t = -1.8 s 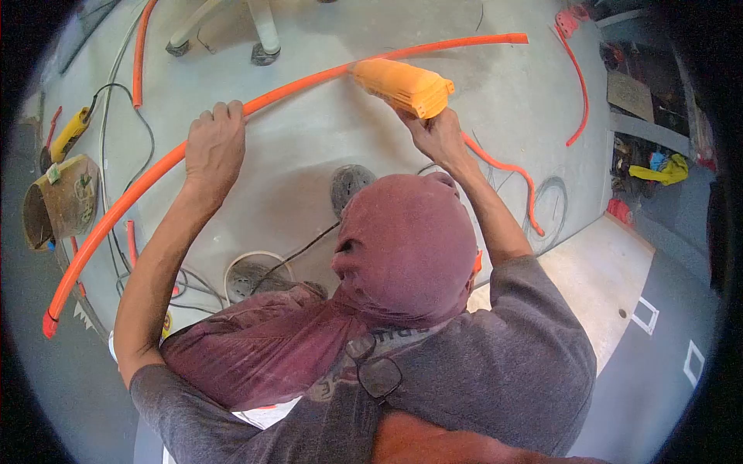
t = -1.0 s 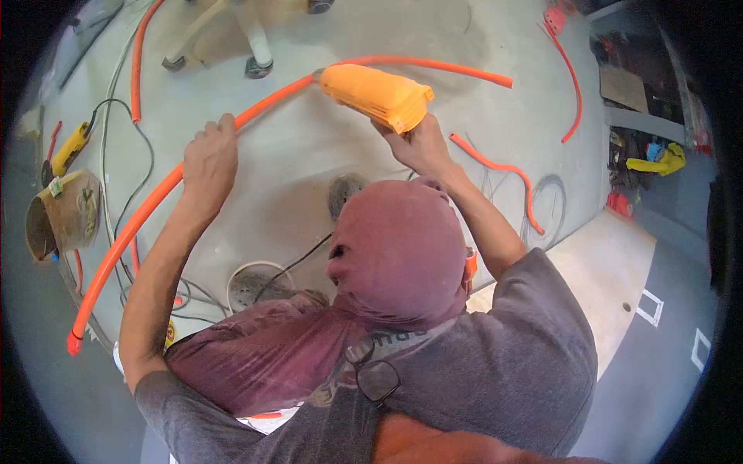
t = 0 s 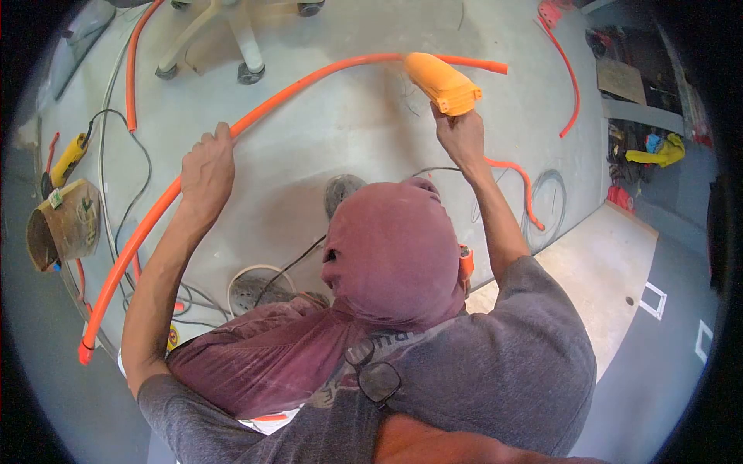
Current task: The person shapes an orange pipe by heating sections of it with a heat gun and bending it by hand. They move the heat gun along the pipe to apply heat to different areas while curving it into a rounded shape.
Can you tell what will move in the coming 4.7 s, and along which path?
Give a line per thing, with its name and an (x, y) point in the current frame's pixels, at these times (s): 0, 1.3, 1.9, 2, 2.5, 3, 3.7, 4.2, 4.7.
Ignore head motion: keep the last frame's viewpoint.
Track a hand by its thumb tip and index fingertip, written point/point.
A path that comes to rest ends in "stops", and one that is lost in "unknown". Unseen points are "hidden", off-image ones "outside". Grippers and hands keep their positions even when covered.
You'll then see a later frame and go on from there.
long orange pipe: (269, 104) (263, 98) (258, 104) (258, 105) (251, 91) (250, 66) (247, 71) stops
yellow-orange heat gun: (441, 84) (432, 55) (396, 45) (392, 46) (408, 68) (536, 35) (544, 24) (532, 33) (511, 60)
left hand: (232, 139)/(219, 134) (236, 138)/(222, 138) (236, 140)/(222, 142) (237, 140)/(223, 142) (236, 119)/(222, 117) (216, 99)/(211, 100) (214, 110)/(204, 114) (214, 115)/(203, 121) (215, 118)/(204, 126)
right hand: (436, 100)/(443, 95) (423, 72)/(429, 74) (394, 64)/(400, 64) (391, 69)/(396, 65) (414, 101)/(413, 73) (535, 82)/(537, 53) (552, 48)/(544, 49) (539, 48)/(528, 55) (516, 70)/(504, 76)

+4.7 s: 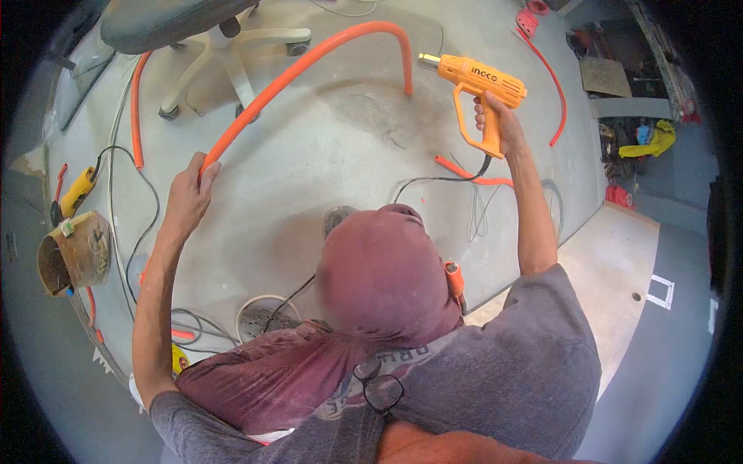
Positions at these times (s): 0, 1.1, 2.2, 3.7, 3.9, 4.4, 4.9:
long orange pipe: (244, 119) (247, 128) (242, 127) (268, 134) (268, 135) stops
yellow-orange heat gun: (482, 80) (502, 63) (471, 36) (489, 125) (489, 118) (487, 96) (473, 75)
left hand: (216, 161)/(207, 168) (218, 166)/(209, 168) (217, 164)/(207, 168) (235, 151)/(228, 146) (233, 152)/(226, 148) (229, 153)/(223, 148) (224, 153)/(219, 145)
right hand: (487, 89)/(477, 97) (511, 80)/(501, 86) (485, 66)/(490, 76) (491, 153)/(492, 156) (492, 141)/(492, 143) (492, 116)/(490, 118) (483, 91)/(479, 94)

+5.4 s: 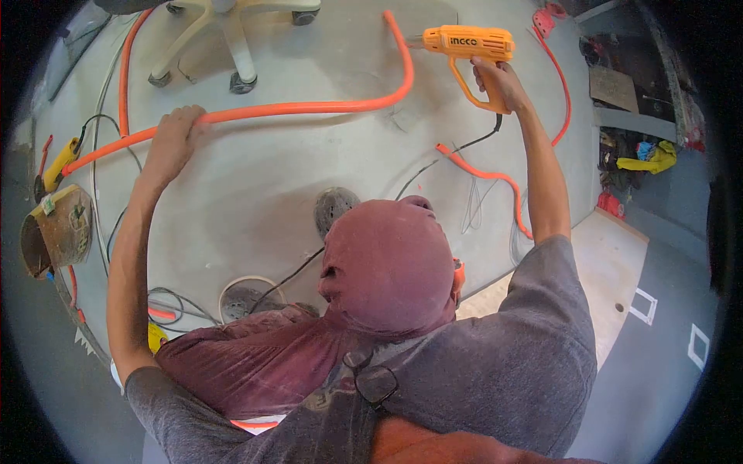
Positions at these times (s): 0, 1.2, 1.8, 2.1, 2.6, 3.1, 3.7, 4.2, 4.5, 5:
long orange pipe: (247, 113) (230, 112) (260, 127) (309, 115) (239, 131) (240, 133) (241, 131) (237, 129) (237, 111) (246, 115)
yellow-orange heat gun: (469, 43) (436, 87) (463, 116) (507, 120) (410, 145) (426, 124) (431, 88) (431, 54) (445, 53) (424, 86)
left hand: (206, 121)/(202, 113) (201, 113)/(193, 100) (254, 129)/(250, 120) (308, 120)/(304, 110) (216, 137)/(209, 128) (214, 136)/(208, 129) (213, 136)/(207, 129) (214, 134)/(206, 125) (208, 116)/(200, 110) (214, 121)/(205, 116)
right hand: (475, 56)/(474, 61) (442, 106)/(444, 104) (469, 135)/(470, 141) (507, 147)/(508, 148) (418, 171)/(419, 152) (431, 146)/(432, 140) (437, 107)/(440, 106) (435, 70)/(443, 67) (445, 70)/(452, 66) (426, 104)/(433, 102)

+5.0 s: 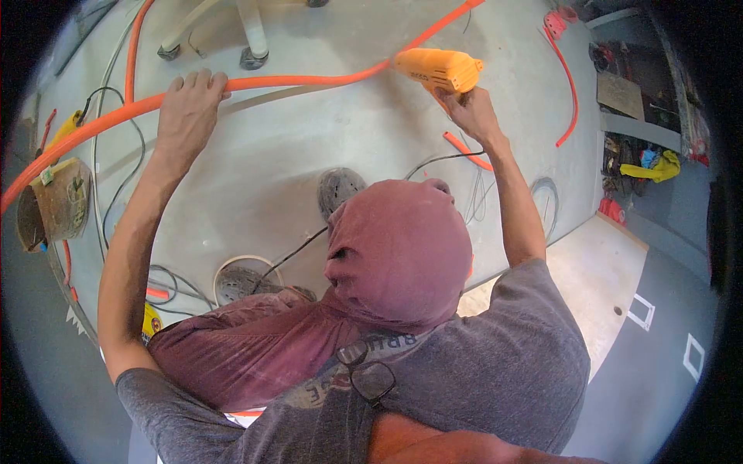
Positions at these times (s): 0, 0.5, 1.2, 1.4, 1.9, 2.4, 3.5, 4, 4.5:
long orange pipe: (258, 82) (260, 85) (263, 89) (262, 91) (271, 96) (280, 98) (282, 99) (282, 101) (287, 107)
yellow-orange heat gun: (438, 68) (426, 77) (403, 83) (395, 86) (384, 98) (402, 113) (455, 104) (488, 111) (450, 102)
left hand: (224, 87)/(215, 82) (226, 93)/(217, 86) (234, 100)/(224, 92) (233, 101)/(222, 97) (226, 115)/(227, 108) (227, 124)/(233, 114) (227, 127)/(234, 115) (229, 130)/(236, 116) (253, 133)/(244, 127)
right hand: (440, 86)/(446, 85) (429, 97)/(433, 94) (405, 104)/(406, 98) (398, 106)/(401, 102) (389, 125)/(389, 108) (403, 139)/(406, 125) (449, 125)/(455, 114) (474, 135)/(479, 124) (446, 122)/(453, 112)

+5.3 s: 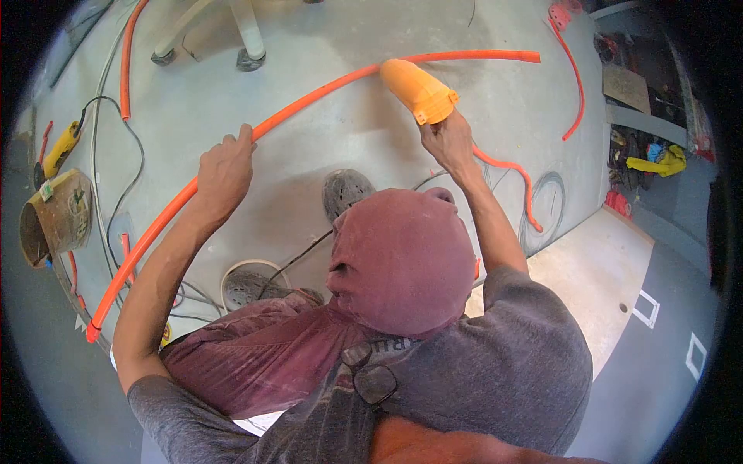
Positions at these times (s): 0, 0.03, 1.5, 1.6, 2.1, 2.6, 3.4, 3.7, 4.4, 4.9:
long orange pipe: (282, 115) (282, 115) (275, 97) (275, 96) (266, 94) (260, 98) (262, 97) (264, 97) (259, 96) (255, 102)
yellow-orange heat gun: (418, 90) (417, 90) (393, 90) (397, 85) (435, 54) (451, 47) (491, 99) (487, 81) (475, 47) (422, 36)
left hand: (252, 142)/(243, 138) (252, 142)/(242, 138) (248, 136)/(234, 136) (246, 135)/(232, 136) (239, 134)/(228, 129) (241, 131)/(228, 126) (238, 127)/(227, 135) stops
right hand: (420, 115)/(428, 96) (420, 115)/(427, 97) (401, 122)/(399, 101) (405, 116)/(405, 97) (433, 76)/(436, 71) (445, 67)/(451, 73) (482, 110)/(482, 121) (480, 95)/(480, 104) (470, 68)/(471, 76) (431, 70)/(430, 60)

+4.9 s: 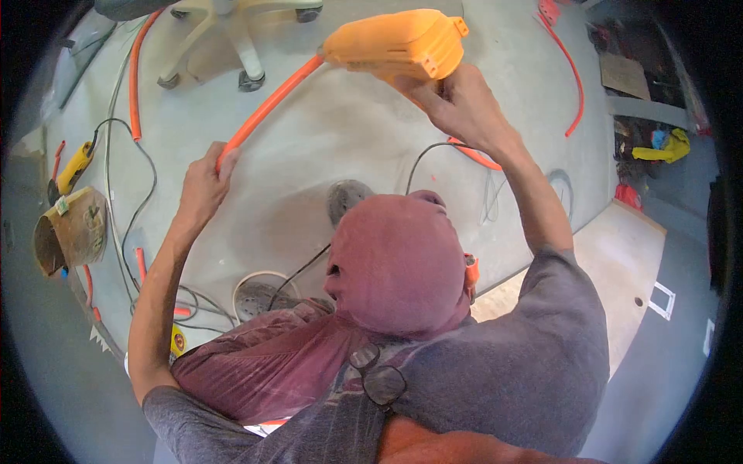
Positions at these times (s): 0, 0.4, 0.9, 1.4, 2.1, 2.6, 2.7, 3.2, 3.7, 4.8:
long orange pipe: (253, 121) (269, 92) (288, 64) (241, 86) (237, 96) (236, 98) (234, 100) (236, 102) (256, 79) (267, 83)
yellow-orange heat gun: (395, 45) (273, 99) (465, 134) (384, 16) (469, 9) (487, 60) (491, 69) (508, 36) (550, 25) (504, 10)
left hand: (237, 147)/(229, 152) (249, 172)/(251, 170) (259, 169)/(254, 174) (223, 126)/(221, 137) (220, 132)/(215, 134) (218, 137)/(213, 137) (215, 137)/(212, 139) (212, 139)/(209, 142) (233, 112)/(230, 111) (238, 120)/(235, 124)
right hand: (405, 77)/(406, 67) (393, 125)/(385, 103) (419, 224)/(398, 185) (387, 52)/(392, 37) (465, 25)/(468, 43) (486, 70)/(480, 80) (490, 75)/(483, 85) (517, 54)/(513, 68) (558, 59)/(549, 60) (515, 38)/(512, 45)

